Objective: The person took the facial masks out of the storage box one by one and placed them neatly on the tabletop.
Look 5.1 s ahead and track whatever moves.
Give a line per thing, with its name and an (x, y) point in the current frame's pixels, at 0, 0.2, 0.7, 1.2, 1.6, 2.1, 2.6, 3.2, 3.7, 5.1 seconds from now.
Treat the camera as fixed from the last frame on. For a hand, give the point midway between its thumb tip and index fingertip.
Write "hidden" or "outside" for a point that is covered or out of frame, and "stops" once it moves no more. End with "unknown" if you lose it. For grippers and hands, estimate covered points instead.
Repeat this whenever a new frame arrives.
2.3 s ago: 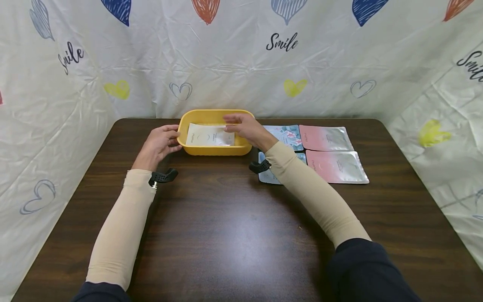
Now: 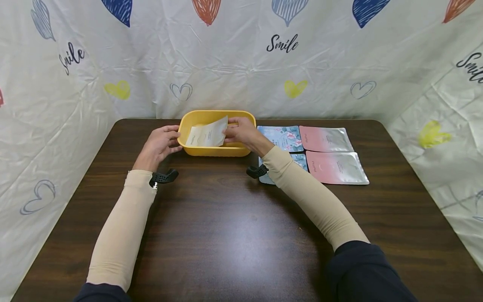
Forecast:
pale green and silver facial mask packet: (208, 135) (208, 135) (209, 135) (208, 135) (211, 132) (219, 131) (230, 131) (240, 141) (249, 147) (283, 183)
right hand: (230, 126) (229, 127) (229, 126) (230, 126) (234, 123) (246, 121) (260, 124) (272, 134) (283, 141) (316, 176)

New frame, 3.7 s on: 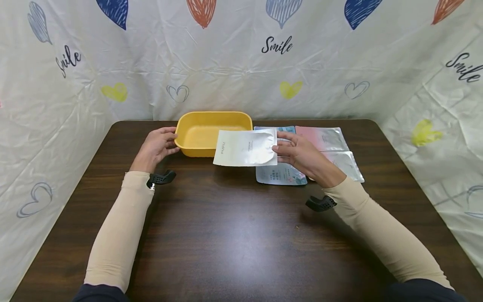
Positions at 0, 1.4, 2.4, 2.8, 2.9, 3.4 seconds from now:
pale green and silver facial mask packet: (245, 148) (279, 183) (286, 206) (290, 210) stops
right hand: (279, 141) (312, 175) (319, 197) (324, 197) (325, 196) unknown

